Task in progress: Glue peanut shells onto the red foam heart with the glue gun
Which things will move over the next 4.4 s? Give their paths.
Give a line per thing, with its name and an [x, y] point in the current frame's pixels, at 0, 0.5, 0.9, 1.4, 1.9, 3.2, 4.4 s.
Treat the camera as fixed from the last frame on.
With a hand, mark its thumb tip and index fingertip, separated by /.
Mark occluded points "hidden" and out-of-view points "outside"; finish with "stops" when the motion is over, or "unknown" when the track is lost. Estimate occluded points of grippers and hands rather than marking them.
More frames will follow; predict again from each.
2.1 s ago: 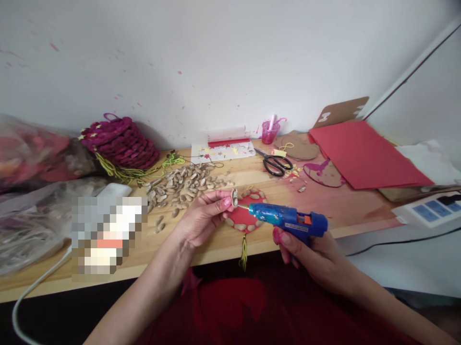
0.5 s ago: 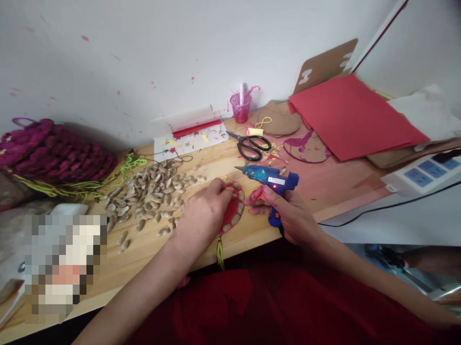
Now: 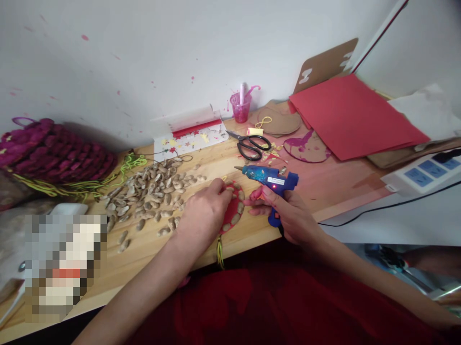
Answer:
left hand: [225, 205]/[233, 197] [224, 206]/[234, 194] [215, 217]/[228, 197] [230, 216]/[234, 198] [235, 209]/[235, 200] stops

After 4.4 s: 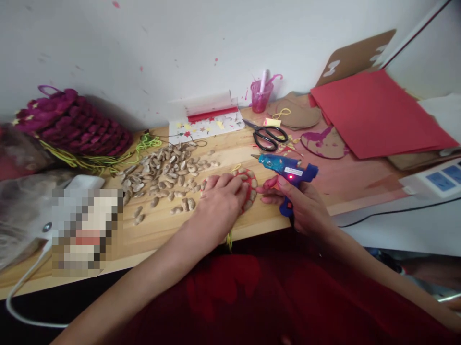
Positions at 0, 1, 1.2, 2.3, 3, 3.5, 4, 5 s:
left hand: [247, 195]/[248, 189] [243, 193]/[248, 191] [245, 195]/[250, 191] [219, 197]/[232, 196] [222, 209]/[228, 213] [219, 210]/[232, 210] [248, 203]/[254, 193] [246, 204]/[251, 194]

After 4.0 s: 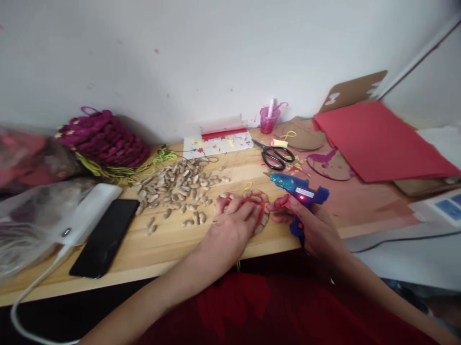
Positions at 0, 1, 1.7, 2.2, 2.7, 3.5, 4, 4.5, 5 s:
peanut shell half: hidden hidden hidden hidden hidden [175, 190] [178, 191] [175, 195] [190, 194]
left hand: [257, 220]/[262, 210] [255, 221]/[260, 211] [201, 199]/[201, 202] [178, 195]/[183, 196] [178, 192]/[179, 197] [180, 193]/[181, 191] [179, 196]/[181, 191] [175, 197]/[177, 190] [193, 196]/[194, 195]
right hand: [287, 197]/[281, 202] [278, 199]/[278, 201] [281, 200]/[280, 201] stops

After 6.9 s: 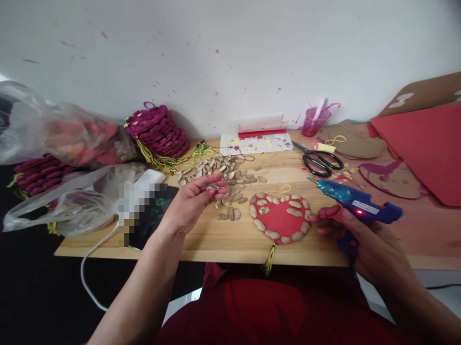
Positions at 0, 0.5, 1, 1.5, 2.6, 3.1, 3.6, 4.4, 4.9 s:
blue hot glue gun: [359, 204] [359, 206] [358, 205] [360, 206] [316, 209] [315, 213] [318, 212] [321, 214] [329, 211]
peanut shell half: hidden hidden hidden [224, 186] [286, 229] [288, 239] [286, 241] [289, 243] [293, 234]
left hand: [222, 189]/[223, 176] [212, 214]/[213, 216] [213, 204]/[212, 205] [225, 187]/[224, 189] [291, 231]/[281, 233] [296, 238]/[285, 236] [296, 235]/[285, 234] [298, 237]/[284, 237] [302, 241]/[289, 229]
right hand: [336, 210]/[328, 211] [337, 210]/[328, 212] [336, 210]/[327, 213] [337, 209]/[327, 212] [288, 234]/[291, 227] [287, 244]/[287, 232] [290, 241]/[288, 230] [291, 245]/[291, 232] [296, 236]/[299, 227]

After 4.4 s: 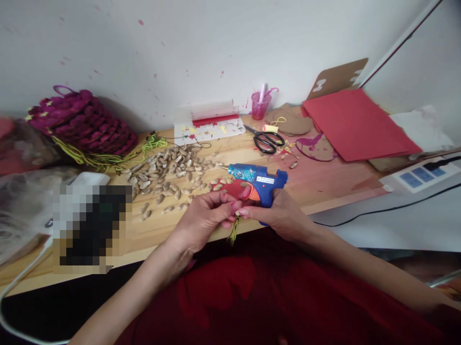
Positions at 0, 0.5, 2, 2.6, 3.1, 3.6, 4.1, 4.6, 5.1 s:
blue hot glue gun: [260, 181] [267, 178] [262, 186] [266, 183] [291, 176] [291, 174] [291, 173] [291, 173] [289, 181]
peanut shell half: [238, 212] [242, 203] [240, 211] [241, 207] [236, 195] [231, 186] [232, 185] [232, 182] [232, 178]
left hand: [245, 204]/[237, 209] [247, 207]/[241, 201] [234, 226]/[242, 216] [234, 215]/[239, 207] [229, 186]/[228, 189] [223, 184]/[226, 184] [228, 186]/[229, 188] [230, 185]/[228, 195] [233, 183]/[229, 185]
right hand: [240, 212]/[239, 202] [244, 204]/[247, 197] [244, 212]/[243, 205] [248, 205]/[247, 200] [271, 189]/[271, 189] [272, 186]/[272, 187] [272, 186]/[272, 187] [271, 187]/[272, 188] [280, 190]/[272, 201]

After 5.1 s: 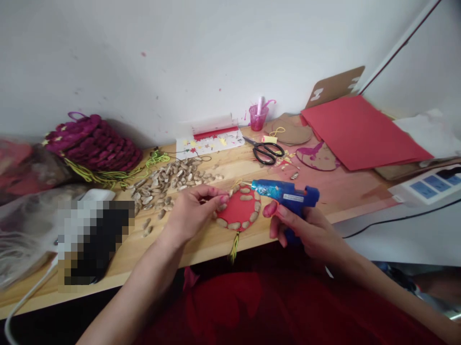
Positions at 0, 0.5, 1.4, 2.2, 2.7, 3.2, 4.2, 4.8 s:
blue hot glue gun: [287, 196] [283, 208] [282, 207] [283, 206] [279, 216] [279, 216] [281, 216] [288, 191]
left hand: [231, 198]/[227, 200] [228, 205]/[224, 203] [226, 206]/[224, 203] [227, 204]/[223, 200] [225, 202]/[221, 200] [225, 202]/[222, 200] stops
right hand: [277, 207]/[271, 218] [273, 218]/[272, 235] [273, 221]/[273, 235] [272, 217]/[273, 236] [268, 230]/[272, 246] [269, 232]/[275, 249] [269, 231]/[277, 247] [278, 196]/[270, 203]

